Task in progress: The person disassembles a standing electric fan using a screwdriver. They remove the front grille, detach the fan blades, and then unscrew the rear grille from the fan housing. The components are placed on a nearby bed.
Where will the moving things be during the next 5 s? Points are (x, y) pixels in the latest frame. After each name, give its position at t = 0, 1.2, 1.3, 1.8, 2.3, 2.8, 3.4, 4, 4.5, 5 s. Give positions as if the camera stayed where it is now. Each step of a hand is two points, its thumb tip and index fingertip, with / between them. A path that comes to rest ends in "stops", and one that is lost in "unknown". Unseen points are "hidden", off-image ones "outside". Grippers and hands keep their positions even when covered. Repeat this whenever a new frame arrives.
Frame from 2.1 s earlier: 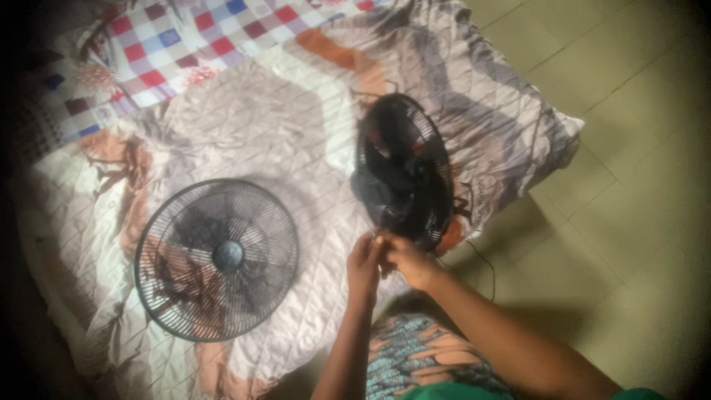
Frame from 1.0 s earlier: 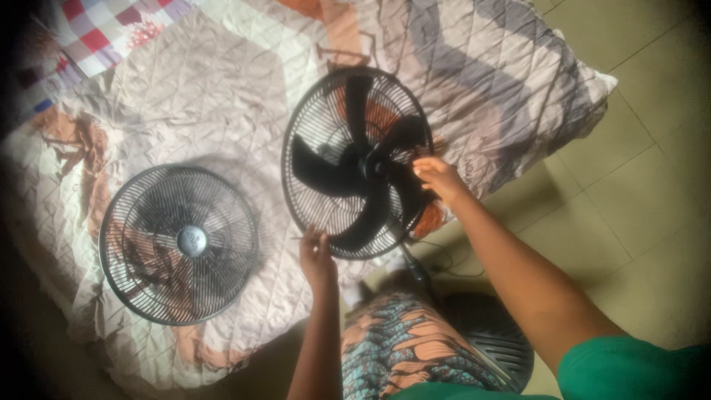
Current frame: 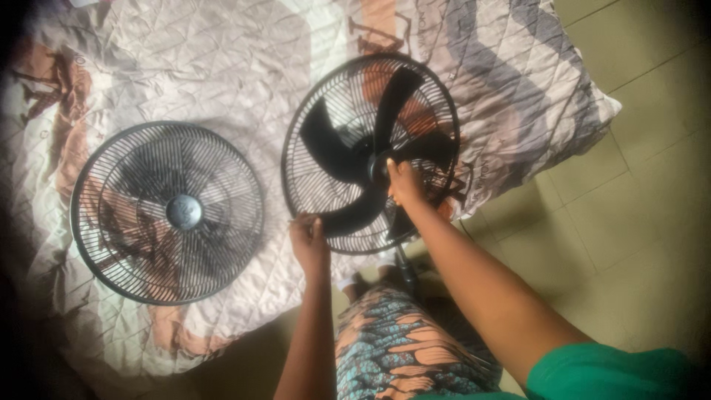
black-handled screwdriver: (302, 222) (308, 226) (308, 226) (310, 229) (312, 230) (315, 231) stops
left hand: (319, 220)/(315, 218) (321, 222)/(316, 220) (321, 222)/(316, 220) (323, 224)/(319, 222) (325, 225)/(321, 222) (327, 226)/(324, 223) (326, 226)/(323, 223) (329, 226)/(325, 223) stops
right hand: (388, 164)/(395, 176) (383, 177)/(391, 161) (382, 175)/(392, 163) (401, 159)/(401, 171) (400, 184)/(395, 185) (386, 176)/(395, 160) (403, 164)/(401, 181) (388, 175)/(395, 164) (384, 180)/(395, 160) (388, 181)/(404, 167)

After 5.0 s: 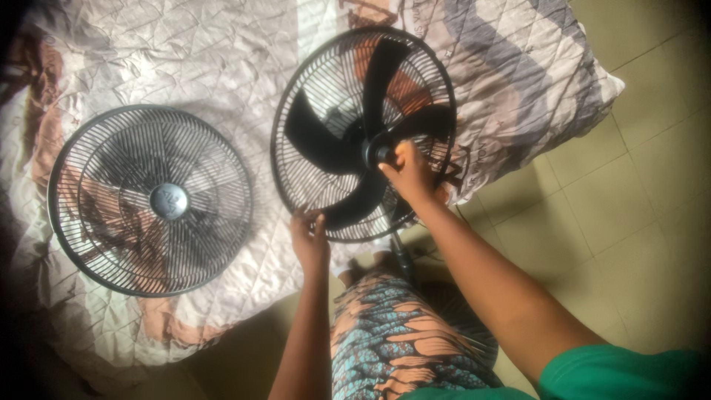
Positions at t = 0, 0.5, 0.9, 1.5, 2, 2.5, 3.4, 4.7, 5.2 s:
black five-blade fan propeller: (377, 150) (377, 149) (380, 149) (385, 147) (389, 146) (390, 147) (395, 147) (355, 249) (240, 261)
black standing fan with rear grille: (363, 134) (363, 134) (364, 133) (368, 130) (370, 131) (370, 131) (372, 131) (391, 127) (391, 127)
small black blade cap nut: (387, 154) (388, 151) (417, 149) hidden hidden hidden hidden hidden (301, 299)
black-handled screwdriver: (309, 223) (309, 223) (312, 223) hidden hidden hidden hidden (329, 341) (230, 330)
left hand: (321, 218)/(319, 214) (322, 219)/(319, 215) (324, 218)/(322, 215) (334, 211)/(331, 211) (346, 210)/(342, 212) (350, 211)/(345, 215) (362, 215)/(356, 219) (295, 302)/(312, 303) (165, 315)/(202, 302)
right hand: (381, 166)/(398, 152) (382, 155)/(395, 155) (426, 155)/(424, 143) (397, 152)/(411, 137) (401, 150)/(403, 149) (403, 147)/(405, 142) (401, 150)/(419, 130) (379, 239)/(399, 209) (311, 276)/(291, 277)

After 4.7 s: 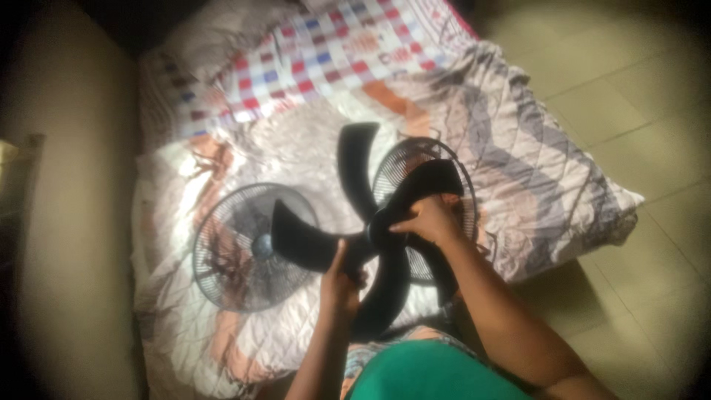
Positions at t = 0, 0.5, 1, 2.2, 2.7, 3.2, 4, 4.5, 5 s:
round front fan grille with silver badge: (259, 246) (259, 246) (259, 246) (259, 246) (259, 246) (259, 246) (259, 246) (257, 243) (214, 225)
black five-blade fan propeller: (380, 230) (316, 237) (293, 253) (273, 243) (288, 190) (319, 157) (334, 163) (320, 169) (304, 176)
small black blade cap nut: hidden (350, 219) (276, 256) (275, 243) (288, 190) (319, 156) (334, 162) (321, 167) (305, 174)
black-handled screwdriver: (357, 279) (296, 287) (275, 303) (252, 290) (192, 231) (262, 253) (293, 313) (295, 307) (247, 293)
left hand: (342, 244)/(350, 254) (267, 262)/(286, 264) (249, 274)/(265, 276) (235, 261)/(246, 265) (189, 223)/(193, 219) (258, 246)/(266, 240) (289, 297)/(296, 301) (293, 294)/(290, 293) (246, 279)/(245, 280)
right hand: (396, 231)/(411, 221) (353, 204)/(344, 208) (282, 258)/(267, 242) (326, 249)/(330, 239) (327, 213)/(329, 207) (338, 188)/(342, 184) (349, 191)/(352, 185) (338, 201)/(337, 195) (324, 209)/(325, 203)

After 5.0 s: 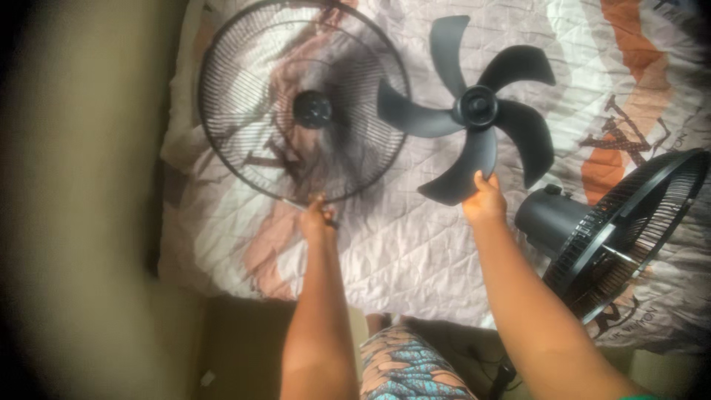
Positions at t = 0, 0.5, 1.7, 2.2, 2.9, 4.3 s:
round front fan grille with silver badge: (308, 106) (294, 120) stops
black five-blade fan propeller: (477, 108) (451, 124) (474, 126) stops
black standing fan with rear grille: (618, 239) (618, 239) (618, 239) (618, 239) (610, 244) (538, 226)
small black blade cap nut: (479, 106) (453, 122) (475, 125) stops
black-handled screwdriver: (317, 214) (303, 223) (475, 313) (675, 396) (670, 278) (608, 274)
left hand: (322, 198)/(319, 196) (303, 205)/(307, 204) (469, 276)/(490, 270) outside/(655, 345) (623, 339)/(636, 288) (536, 283)/(548, 258)
right hand: (478, 171)/(480, 161) (461, 182)/(462, 170) (497, 298)/(480, 292) outside/(659, 399) (669, 292)/(659, 278) (599, 290)/(604, 274)

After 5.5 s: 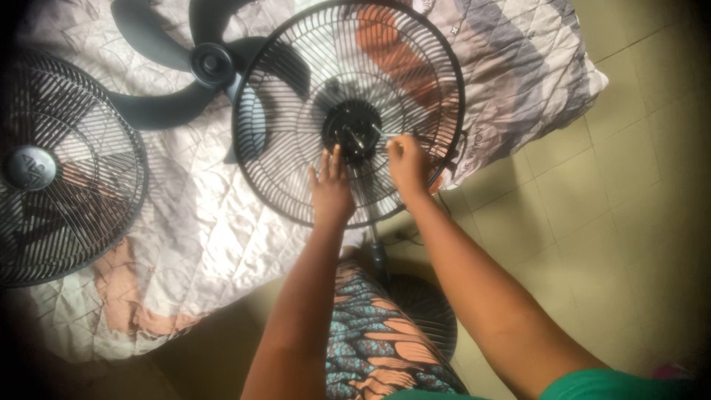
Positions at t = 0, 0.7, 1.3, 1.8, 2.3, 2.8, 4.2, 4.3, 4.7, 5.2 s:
left hand: (343, 186)/(340, 157) (343, 186)/(342, 158) (347, 182)/(344, 159) (350, 180)/(346, 159) (351, 178)/(346, 151) (367, 173)/(357, 151) stops
right hand: (390, 144)/(394, 143) (390, 146)/(390, 141) (387, 132)/(393, 135) (396, 135)/(395, 141) (394, 131)/(395, 137) (395, 134)/(395, 132) (395, 135)/(400, 132) (388, 134)/(397, 130) (395, 149)/(398, 134) (390, 142)/(400, 132)

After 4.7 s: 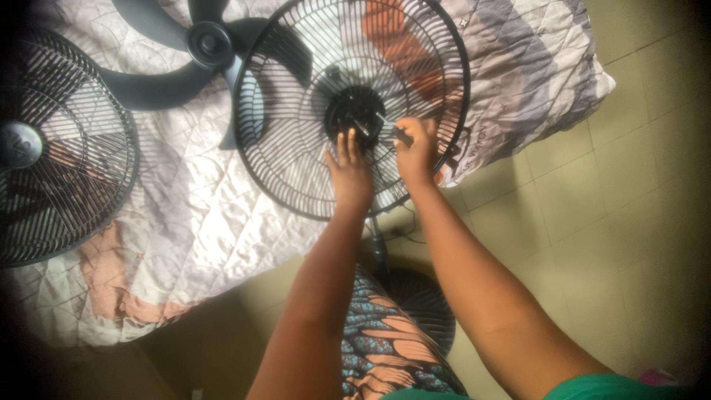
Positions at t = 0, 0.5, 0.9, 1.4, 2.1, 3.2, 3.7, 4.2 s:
right hand: (396, 142)/(400, 127) (391, 135)/(402, 125) (393, 132)/(396, 128) (401, 135)/(393, 141) (397, 139)/(393, 127) (399, 143)/(398, 133) (391, 127)/(398, 127) (387, 125)/(392, 122)

